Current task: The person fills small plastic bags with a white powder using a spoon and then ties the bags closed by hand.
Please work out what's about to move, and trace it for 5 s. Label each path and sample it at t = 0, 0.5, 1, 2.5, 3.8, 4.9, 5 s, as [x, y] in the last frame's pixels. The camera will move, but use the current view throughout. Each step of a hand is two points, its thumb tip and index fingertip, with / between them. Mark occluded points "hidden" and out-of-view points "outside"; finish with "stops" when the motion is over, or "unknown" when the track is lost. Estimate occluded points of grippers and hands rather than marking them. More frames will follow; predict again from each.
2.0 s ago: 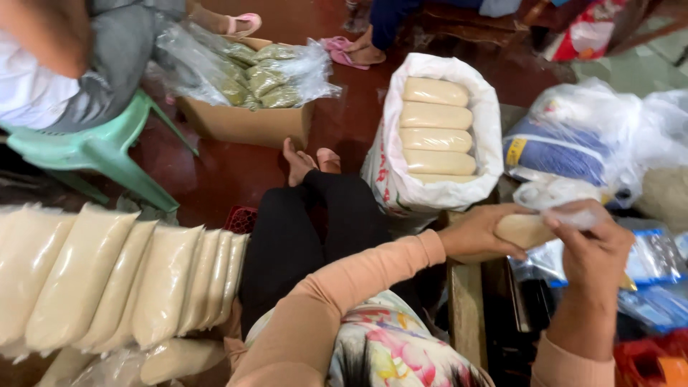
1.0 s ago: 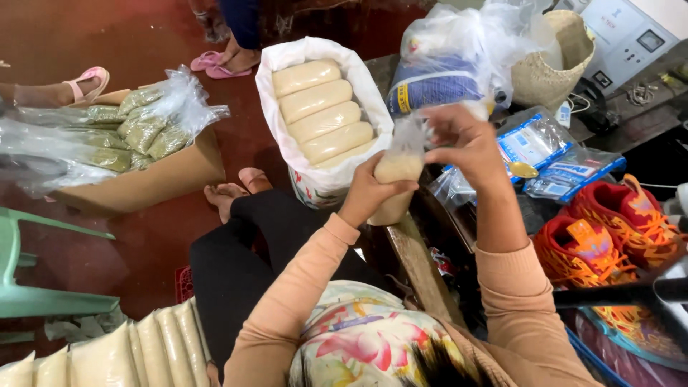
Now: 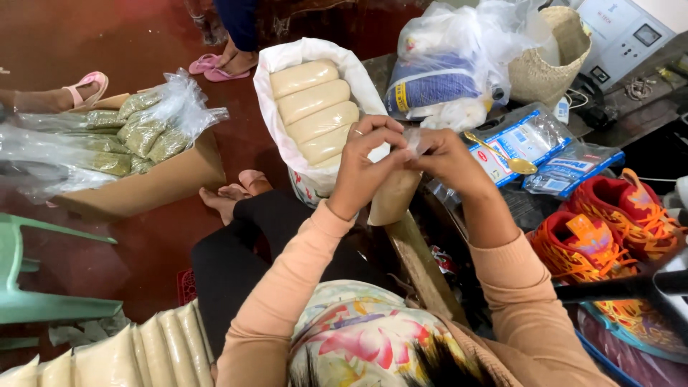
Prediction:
clear plastic bag of off-white powder: [394, 191] [397, 196] [399, 192] [409, 189] [405, 176] [406, 185] [407, 187]
left hand: [412, 149]/[407, 141] [431, 176]/[420, 168] [433, 159]/[437, 164] [433, 175]/[424, 178] [418, 153]/[414, 156] [417, 162]/[417, 162] [415, 163]/[416, 162]
right hand: [393, 165]/[400, 159] [401, 154]/[421, 153] [406, 137]/[423, 137] [410, 172]/[404, 162] [437, 118]/[450, 101] [424, 193]/[416, 202] [410, 196]/[403, 199]

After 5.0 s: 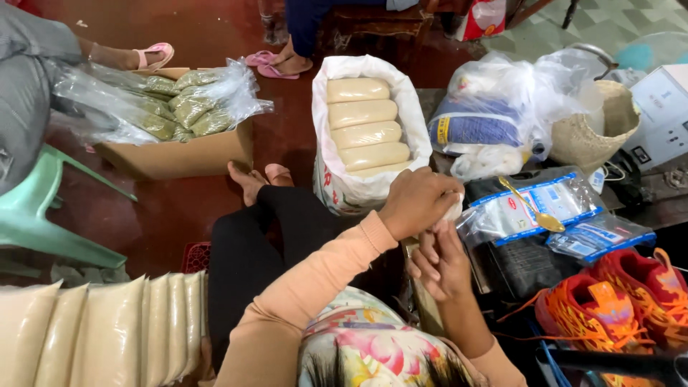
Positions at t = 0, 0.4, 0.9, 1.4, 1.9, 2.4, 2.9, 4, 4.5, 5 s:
clear plastic bag of off-white powder: [443, 217] [435, 205] [412, 228] [414, 231] [418, 229] [433, 222] [434, 221] [424, 223] [430, 223] [432, 232]
left hand: [456, 196]/[457, 196] [438, 182]/[445, 181] [436, 183]/[433, 192] [450, 214]/[452, 204] [470, 203]/[461, 192] [452, 205]/[453, 197] [451, 199]/[455, 198] [452, 210]/[451, 205] [458, 215]/[456, 208] [455, 208]/[462, 206]
right hand: [444, 226]/[437, 227] [415, 208]/[409, 196] [466, 183]/[454, 170] [450, 203]/[445, 200] [472, 185]/[470, 181] [469, 196]/[469, 189] [460, 200]/[467, 195] [461, 210]/[468, 204] [467, 221]/[482, 222] [468, 208]/[471, 206]

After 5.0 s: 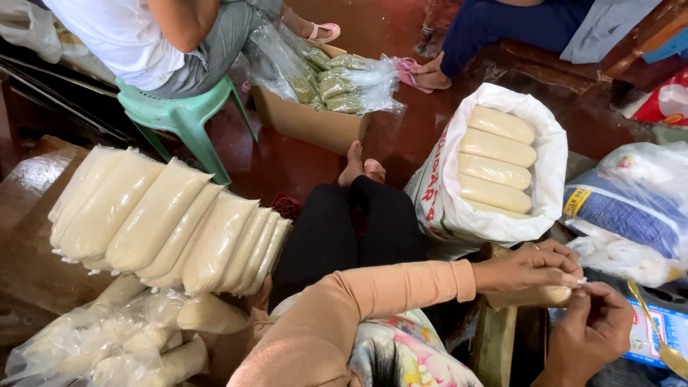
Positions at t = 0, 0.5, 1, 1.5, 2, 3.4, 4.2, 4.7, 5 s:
clear plastic bag of off-white powder: [529, 293] [530, 290] [529, 290] [522, 286] [535, 300] [536, 297] [549, 291] [549, 290] [557, 293]
left hand: [571, 283]/[578, 284] [581, 272]/[558, 278] [586, 274]/[573, 272] [585, 288]/[592, 286] [583, 295]/[583, 294] [572, 292]/[592, 286] [570, 287]/[580, 279] [575, 277]/[585, 274] [583, 283]/[592, 277]
right hand: [587, 289]/[592, 289] [585, 277]/[587, 282] [589, 278]/[591, 284] [596, 291]/[599, 295] [594, 295]/[593, 294] [589, 293]/[589, 290] [581, 285]/[586, 281] [513, 293]/[557, 273] [524, 296]/[561, 278]

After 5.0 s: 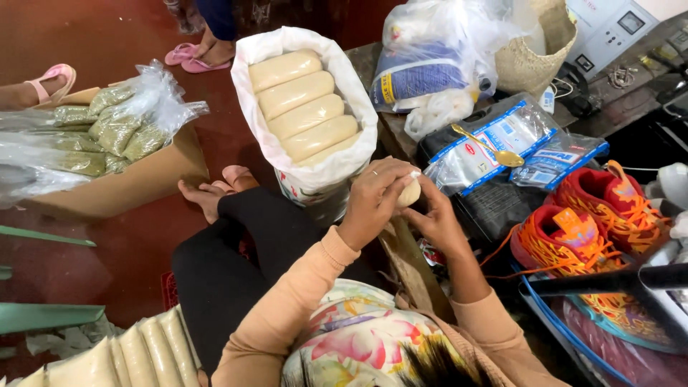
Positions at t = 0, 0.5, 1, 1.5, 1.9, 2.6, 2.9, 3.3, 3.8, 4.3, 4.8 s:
clear plastic bag of off-white powder: [406, 195] [406, 194] [400, 196] [401, 192] [408, 204] [407, 194] [413, 200] [399, 194] [426, 173] [418, 186] [318, 220]
left hand: [411, 179]/[413, 169] [414, 174]/[416, 169] [410, 171]/[410, 171] [413, 172]/[414, 167] [421, 189]/[420, 182] [417, 193]/[416, 167] [431, 231]/[423, 157] [417, 206]/[410, 173] [416, 224]/[391, 144] [385, 228]/[374, 190] [276, 258]/[266, 236]
right hand: [394, 210]/[405, 176] [422, 174]/[421, 168] [419, 164]/[421, 162] [423, 172]/[424, 166] [383, 217]/[408, 179] [383, 216]/[407, 181] [390, 213]/[408, 188] [375, 221]/[390, 197] [407, 188]/[409, 176] [459, 174]/[450, 160] [335, 207]/[343, 185]

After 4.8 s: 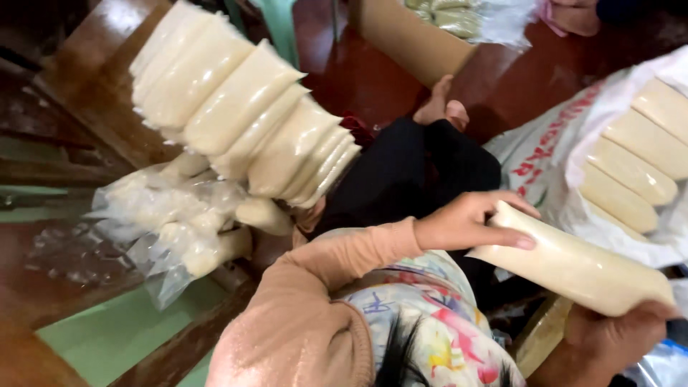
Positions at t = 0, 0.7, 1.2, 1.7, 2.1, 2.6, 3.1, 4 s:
clear plastic bag of off-white powder: [570, 261] [378, 147] [278, 146] [262, 142] stops
clear plastic bag of off-white powder: [183, 168] [183, 168] [183, 168] [183, 168] [165, 163] [170, 166] [161, 169] [163, 169]
left hand: [526, 245]/[532, 219] [301, 150]/[283, 108] [53, 120]/[33, 106] [143, 161]/[119, 170] [152, 173]/[119, 162] [149, 171]/[117, 176] [115, 178]/[111, 175] [148, 181]/[113, 169]
right hand: [604, 276]/[619, 267] [381, 125]/[383, 111] [283, 199]/[246, 161] [327, 145]/[334, 104] [407, 175]/[410, 150] [472, 229]/[474, 208] [470, 238]/[468, 219] [512, 315]/[506, 291]

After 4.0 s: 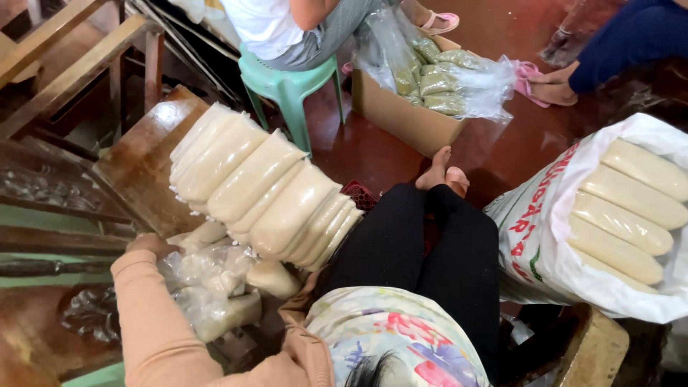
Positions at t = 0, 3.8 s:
clear plastic bag of off-white powder: [199, 238] [593, 335]
left hand: [186, 249]/[157, 239] outside

